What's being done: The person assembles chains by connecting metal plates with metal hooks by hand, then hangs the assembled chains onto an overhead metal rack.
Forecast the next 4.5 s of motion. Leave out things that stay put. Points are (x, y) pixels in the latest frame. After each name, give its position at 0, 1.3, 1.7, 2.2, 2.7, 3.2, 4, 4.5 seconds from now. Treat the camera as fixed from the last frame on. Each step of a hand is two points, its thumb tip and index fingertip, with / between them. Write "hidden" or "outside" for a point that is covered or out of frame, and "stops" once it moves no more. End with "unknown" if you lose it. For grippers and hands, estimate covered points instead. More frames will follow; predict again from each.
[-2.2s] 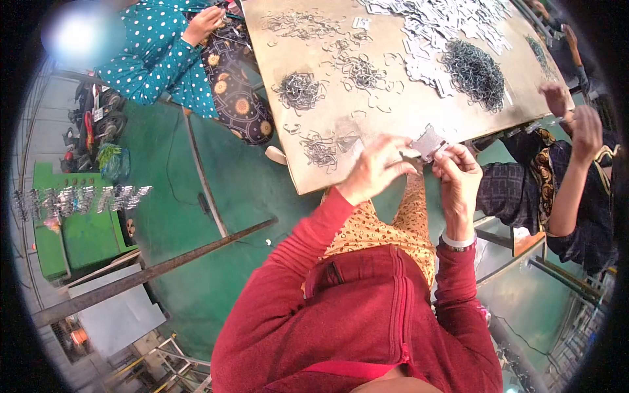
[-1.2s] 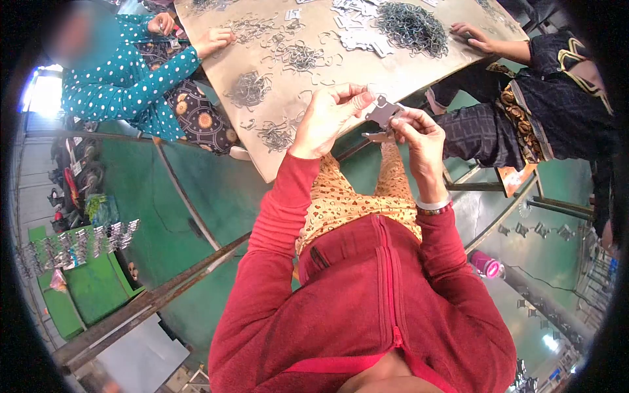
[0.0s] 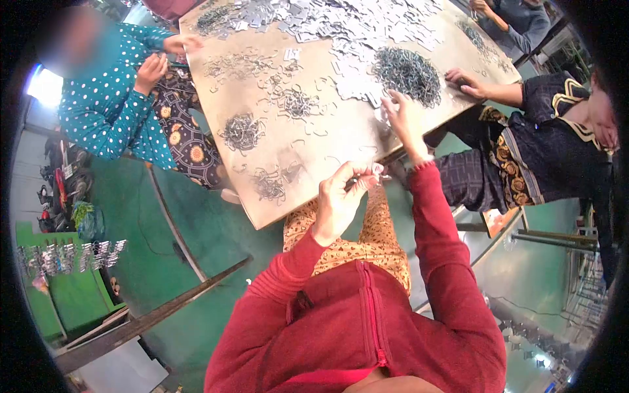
chain of metal plates and hooks: (379, 174) (367, 168) (374, 164) (380, 176) (378, 196) (386, 182) (384, 179) (383, 188)
flat silver metal plate: (386, 106) (371, 158) (381, 157) (385, 170) (380, 189) hidden hidden hidden
flat silver metal plate: hidden hidden hidden hidden hidden hidden (381, 118) (390, 155)
left hand: (372, 178)/(374, 170) (350, 180)/(343, 150) (266, 87)/(260, 87) (290, 92)/(290, 91) (379, 178)/(382, 172) (378, 178)/(378, 175) stops
right hand: (386, 103)/(392, 94) (383, 163)/(390, 150) (393, 161)/(401, 155) (395, 173)/(403, 167) (392, 191)/(399, 186) (406, 143)/(400, 139) (389, 113)/(386, 111) (400, 143)/(396, 137)

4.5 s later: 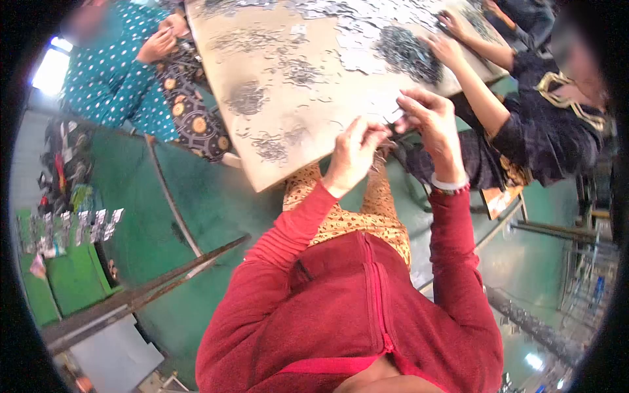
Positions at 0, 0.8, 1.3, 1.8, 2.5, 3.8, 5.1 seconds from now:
chain of metal plates and hooks: (386, 143) (380, 125) (393, 122) (385, 139) (391, 131) (374, 135) (385, 153)
flat silver metal plate: (393, 111) (388, 115) (398, 117) (388, 131) hidden hidden hidden
flat silver metal plate: hidden hidden hidden hidden (366, 64) (385, 123) (391, 143)
left hand: (382, 134)/(380, 131) (289, 57)/(287, 54) (299, 52)/(299, 50) (390, 115)/(391, 115) (384, 130)/(382, 127) (352, 131)/(344, 114) (390, 128)/(390, 127)
right hand: (403, 99)/(399, 96) (401, 116)/(403, 111) (411, 118)/(411, 110) (402, 137)/(400, 128) (371, 70)/(368, 56) (402, 127)/(399, 116) (405, 148)/(402, 138)

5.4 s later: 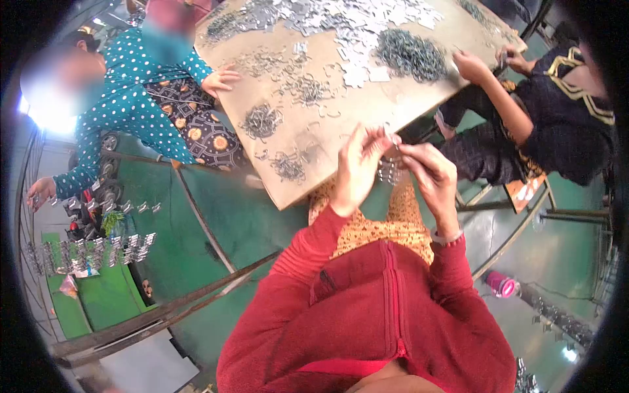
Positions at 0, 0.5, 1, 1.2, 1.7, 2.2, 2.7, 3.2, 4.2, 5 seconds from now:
flat silver metal plate: (379, 74) (374, 59) (378, 106) (387, 120) (375, 128) (375, 143) (382, 140) (386, 156) (397, 162) hidden
left hand: (388, 140)/(389, 139) (396, 162)/(392, 156) (379, 152)/(378, 148) (379, 148)/(375, 144) (378, 158)/(373, 155) (302, 93)/(299, 93) (297, 88)/(294, 80) (296, 85)/(293, 84) (398, 152)/(399, 148) (391, 160)/(390, 157)
right hand: (411, 158)/(407, 146) (385, 75)/(381, 69) (384, 117)/(379, 96) (392, 130)/(384, 102) (389, 129)/(384, 110) (398, 147)/(405, 141) (399, 149)/(408, 144) (403, 157)/(411, 152) (403, 167)/(407, 164) (367, 74)/(364, 73)

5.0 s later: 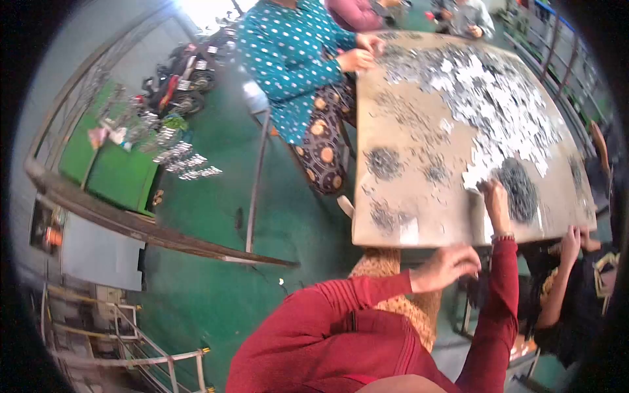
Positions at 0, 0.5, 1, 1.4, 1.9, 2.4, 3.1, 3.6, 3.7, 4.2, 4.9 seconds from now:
chain of metal plates and hooks: (474, 275) (459, 269) (463, 263) (464, 258) (460, 255) (471, 263) (471, 279) (487, 306) (500, 319) hidden hidden
flat silver metal plate: (483, 186) (476, 240) (478, 247) (472, 253) (467, 255) (482, 259) (485, 271) hidden hidden hidden hidden
left hand: (474, 268)/(474, 266) (464, 258)/(464, 253) (462, 262)/(461, 259) (454, 270)/(455, 265) (438, 154)/(439, 153) (427, 146)/(426, 139) (490, 262)/(491, 259) (527, 296)/(532, 290) (543, 304)/(551, 297) (500, 303)/(508, 299) (470, 267)/(476, 266)
right hand: (484, 188)/(482, 185) (484, 237)/(485, 238) (484, 245)/(484, 244) (473, 261)/(477, 263) (464, 263)/(472, 266) (482, 267)/(487, 271) (482, 277)/(490, 269) (521, 291)/(531, 284) (538, 302)/(551, 294) unknown

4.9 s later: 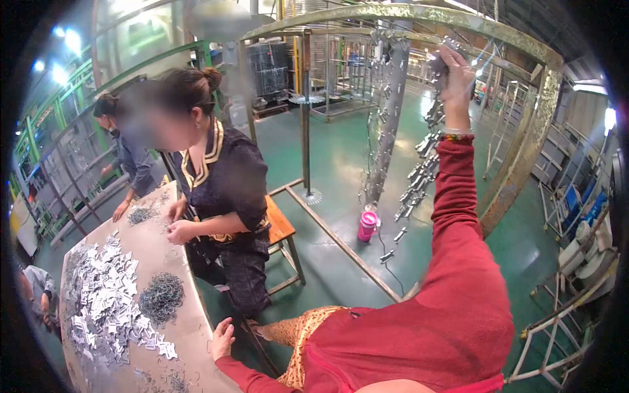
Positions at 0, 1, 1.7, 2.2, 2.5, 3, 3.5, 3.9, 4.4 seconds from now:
flat silver metal plate: hidden hidden (171, 343) (163, 335) (189, 343) (209, 364) (177, 335) stops
left hand: (231, 326)/(229, 319) (227, 318)/(228, 311) (280, 382)/(284, 383) (211, 385)/(206, 382) (193, 353)/(187, 357) (207, 374)/(200, 375) (164, 391)/outside (141, 380)/(138, 379) (147, 372)/(145, 373)
right hand: (443, 50)/(441, 45) (325, 97)/(324, 91) (177, 342)/(168, 338) (169, 335)/(153, 329) (192, 342)/(177, 336) (208, 360)/(203, 359) (179, 331)/(181, 329) stops

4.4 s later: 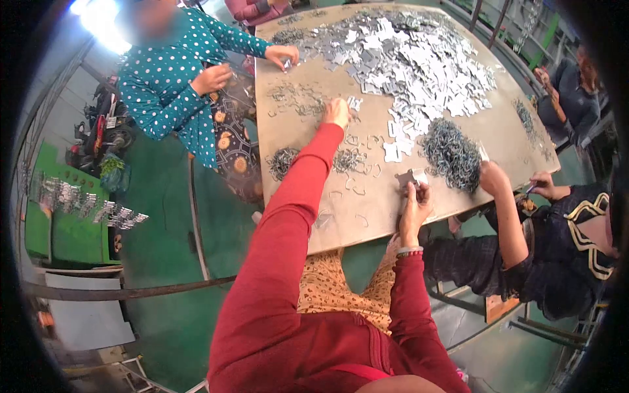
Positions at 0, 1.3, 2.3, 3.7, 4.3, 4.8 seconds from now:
flat silver metal plate: (406, 180) (492, 289) (488, 306) (478, 294) (447, 260) (398, 265)
left hand: (347, 115)/(346, 111) (363, 207)/(361, 203) (418, 195)/(416, 190) (410, 189)/(409, 183) (342, 132)/(340, 124) (400, 256)/(404, 249)
right hand: (411, 185)/(416, 183) (495, 298)/(500, 283) (490, 318)/(501, 305) (483, 302)/(490, 291) (454, 265)/(456, 255) (410, 270)/(410, 259)

